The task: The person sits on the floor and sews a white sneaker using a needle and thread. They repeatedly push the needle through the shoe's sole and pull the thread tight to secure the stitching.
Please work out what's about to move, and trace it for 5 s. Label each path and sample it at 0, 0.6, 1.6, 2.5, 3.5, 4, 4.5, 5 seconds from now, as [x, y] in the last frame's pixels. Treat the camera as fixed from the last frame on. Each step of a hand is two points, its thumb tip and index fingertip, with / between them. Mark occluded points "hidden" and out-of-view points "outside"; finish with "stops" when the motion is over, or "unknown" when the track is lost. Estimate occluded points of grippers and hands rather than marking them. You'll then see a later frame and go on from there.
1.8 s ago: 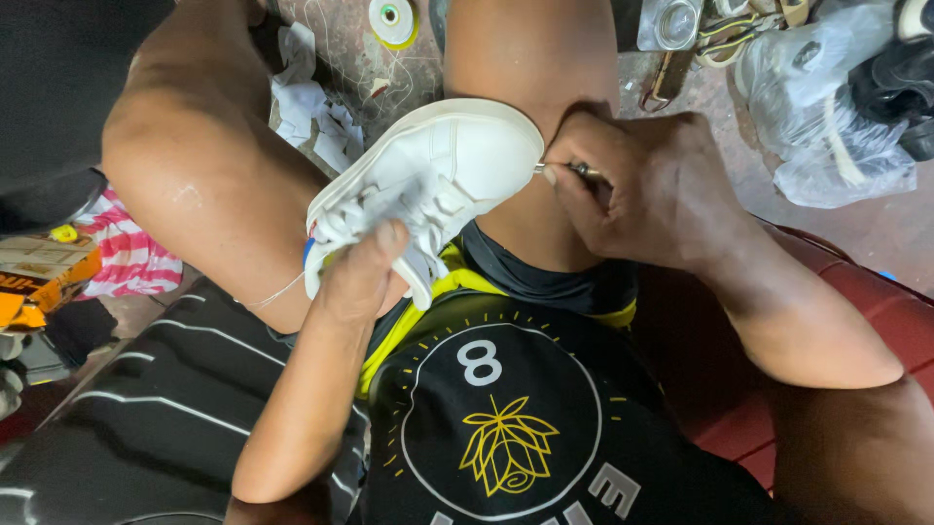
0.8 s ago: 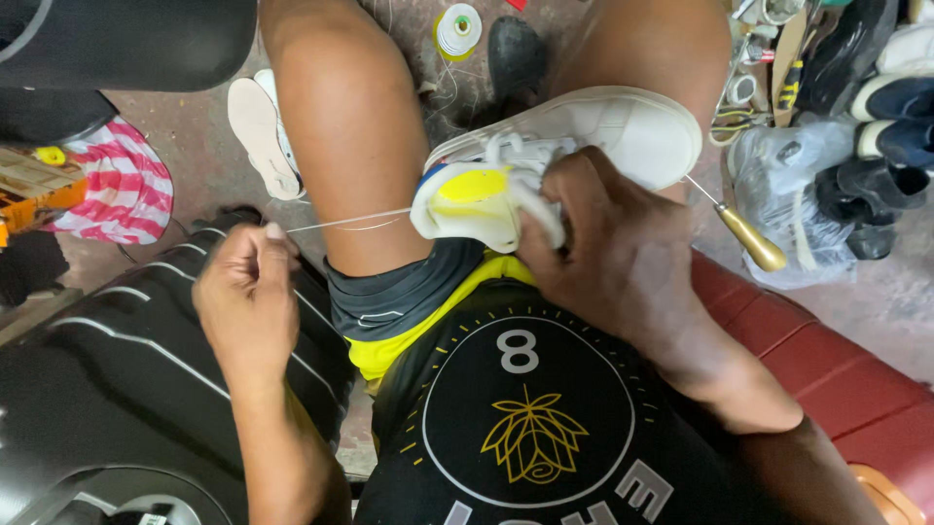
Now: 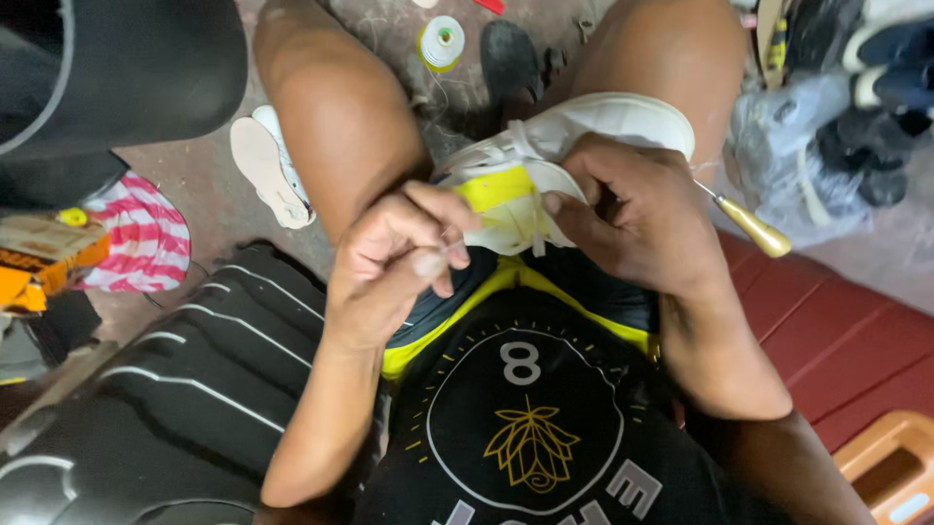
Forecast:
white Adidas sneaker: [562, 157] [557, 159] [508, 157] [505, 155] [506, 159] [554, 149] [533, 142] [556, 135]
brass-handled stitching awl: [744, 222] [744, 222] [657, 169] [642, 170] hidden hidden hidden hidden
white sewing thread: [474, 245] [370, 235] [643, 184] [627, 185] [633, 189] [652, 189] [704, 168] [724, 182]
left hand: [445, 250]/[448, 245] [524, 228]/[531, 221] [467, 217]/[481, 184] [460, 214]/[475, 178] [452, 219]/[461, 175] [460, 193]/[442, 159] [683, 188]/[693, 171] [676, 190]/[755, 134]
right hand: [549, 195]/[577, 202] [534, 232]/[551, 216] [675, 173]/[670, 159] [664, 178]/[662, 163] [638, 191]/[701, 193] [653, 204]/[720, 205] [652, 260]/[677, 218] [680, 217]/[687, 213]

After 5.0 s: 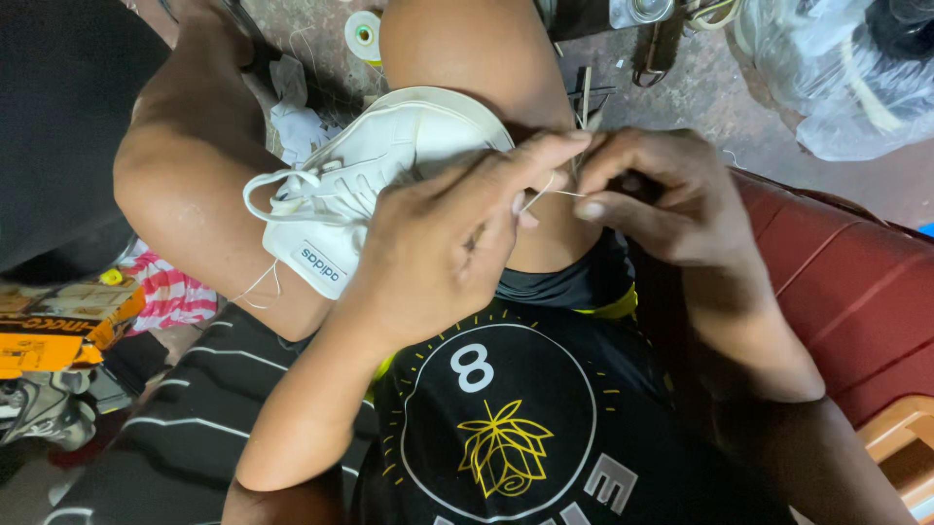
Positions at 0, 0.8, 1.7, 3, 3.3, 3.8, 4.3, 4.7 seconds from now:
white Adidas sneaker: [372, 175] [367, 186] [361, 185] [376, 192] [364, 193] [374, 229] [404, 206] [424, 179]
brass-handled stitching awl: hidden hidden [594, 133] hidden hidden [629, 163] [584, 159] [585, 154]
white sewing thread: [555, 190] [549, 179] [510, 193] [552, 161] [557, 196] [584, 213] [546, 174] [292, 280]
left hand: [521, 201]/[562, 132] [536, 226]/[524, 108] [536, 211]/[459, 71] [545, 223]/[494, 78] [542, 213]/[484, 81] [306, 294]/[221, 243] [303, 233]/[283, 231] [245, 294]/[266, 291]
right hand: [575, 207]/[583, 199] [592, 112]/[606, 93] [520, 162]/[516, 105] unknown

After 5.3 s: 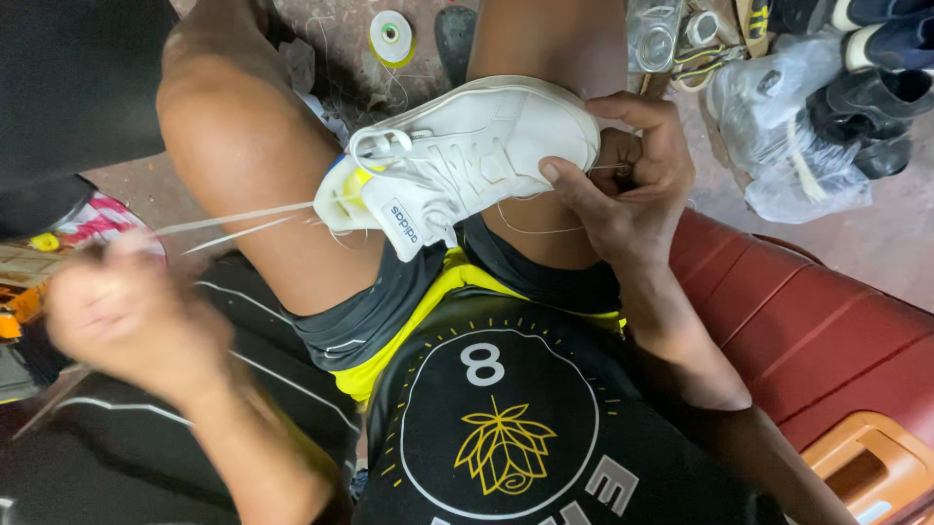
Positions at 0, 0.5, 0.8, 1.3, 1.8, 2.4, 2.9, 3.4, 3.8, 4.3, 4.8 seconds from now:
white Adidas sneaker: [460, 157] [469, 152] [477, 153] [460, 162] [486, 159] [470, 172] [480, 167] [483, 181] [452, 189] [450, 189] [470, 181]
brass-handled stitching awl: [619, 169] [625, 162] [621, 167] [606, 177] [642, 156] [639, 157] [633, 179] [621, 180] [680, 191] [614, 174] [650, 152]
white sewing thread: [241, 222] [538, 227] [549, 226] [284, 218] [324, 233] [303, 252] [546, 228] [574, 229] [599, 209] [370, 222] [600, 184]
left hand: [165, 238]/[153, 294] [314, 236]/[318, 208] [422, 212]/[423, 181] [211, 207]/[199, 274] [331, 250]/[306, 249] [387, 259]/[387, 228] [439, 225]/[440, 207] [424, 224]/[415, 200] [427, 243]/[430, 233] [439, 239]/[433, 210] [376, 259]/[412, 174]
right hand: [552, 162]/[600, 113] [554, 160]/[610, 100] [556, 172]/[602, 116] [548, 181]/[583, 123] [590, 159]/[636, 101] [580, 153]/[626, 99] [571, 228]/[621, 100] [562, 219]/[595, 132] [629, 199]/[636, 204] [566, 155]/[582, 170] [611, 126]/[613, 151]

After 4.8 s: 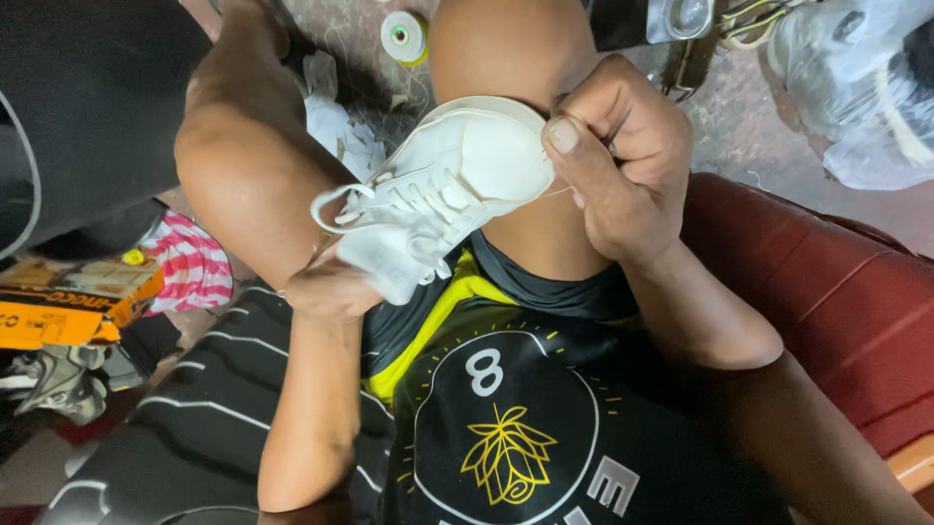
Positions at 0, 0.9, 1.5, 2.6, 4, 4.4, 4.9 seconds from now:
white Adidas sneaker: [445, 187] [424, 188] [423, 187] [418, 169] [420, 182] [361, 212] [396, 201]
brass-handled stitching awl: [610, 149] [621, 216] [611, 220] [574, 177] [578, 194] [606, 207] [606, 207]
white sewing thread: [558, 190] hidden hidden hidden hidden [296, 289] [288, 278]
left hand: [355, 277]/[396, 182] [285, 141]/[375, 71] [288, 147]/[359, 72] [326, 187]/[375, 133] [318, 266]/[356, 243] [208, 323]/[222, 333] [380, 252]/[367, 242]
right hand: [559, 127]/[571, 150] [581, 204]/[561, 175] [569, 207]/[550, 180] [583, 175]/[551, 150] [536, 177]/[540, 171] [394, 311]/[362, 250] [419, 254]/[377, 206]

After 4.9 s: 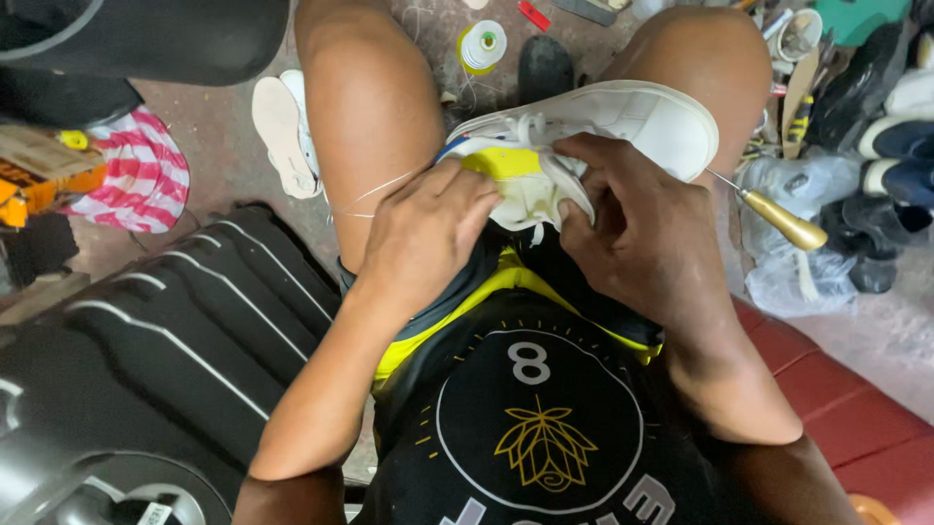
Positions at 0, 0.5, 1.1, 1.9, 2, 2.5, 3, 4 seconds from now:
white Adidas sneaker: [581, 143] [578, 137] [590, 130] [566, 146] [560, 149] [544, 136] [540, 141] [527, 137]
brass-handled stitching awl: [776, 216] [776, 216] [776, 216] [761, 206] [759, 205] [725, 180] [704, 176] hidden
white sewing thread: [382, 190] [364, 189] [477, 205] [388, 166] [394, 153] hidden hidden [710, 163]
left hand: [498, 197]/[485, 183] [475, 184]/[459, 183] [428, 201]/[441, 199] [532, 191]/[541, 166] [528, 189]/[536, 172] [497, 189]/[518, 160] [507, 204]/[523, 180] [492, 187]/[504, 152]
right hand: [564, 205]/[566, 139] [560, 205]/[561, 135] [560, 206]/[563, 134] [681, 240]/[761, 163] [737, 220]/[791, 165] [746, 191]/[760, 168] [732, 184]/[744, 165] [730, 180]/[741, 159]

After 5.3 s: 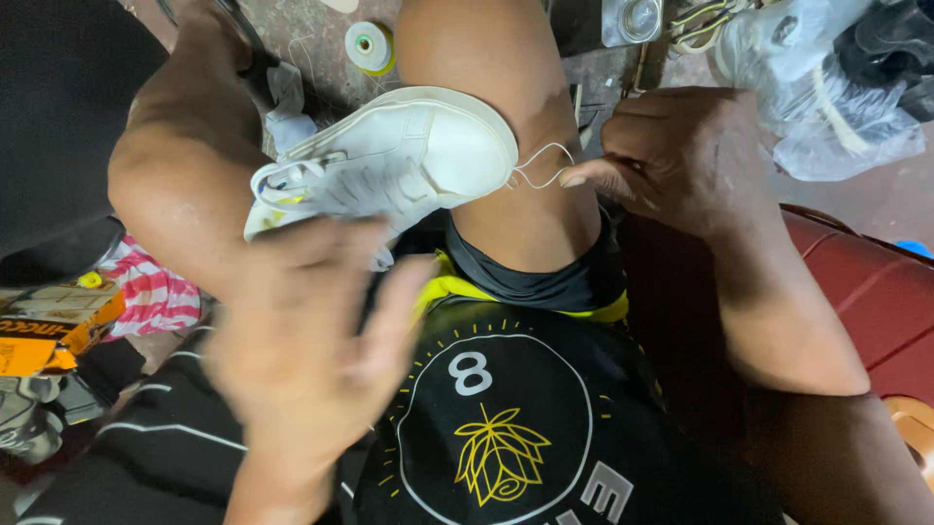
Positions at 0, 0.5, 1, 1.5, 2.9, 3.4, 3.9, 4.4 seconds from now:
white Adidas sneaker: [387, 163] [368, 163] [357, 166] [360, 167] [397, 175] [390, 169] stops
brass-handled stitching awl: hidden [586, 174] [608, 179] [627, 139] hidden [684, 235] hidden hidden
white sewing thread: [543, 166] [543, 168] [542, 174] [544, 165] [544, 197] [533, 209] [503, 214] [527, 195]
left hand: [412, 251]/[376, 215] [526, 166]/[518, 147] [525, 169]/[551, 100] [548, 213]/[549, 77] [336, 251]/[324, 226] [320, 227]/[300, 219] [266, 236]/[285, 263] [222, 231]/[270, 248]
right hand: [561, 181]/[645, 163] [518, 211]/[546, 166] [600, 196]/[591, 198] [613, 121]/[616, 117] [677, 129]/[675, 136] [628, 198]/[634, 183] [650, 198]/[653, 183] [579, 208]/[585, 198]

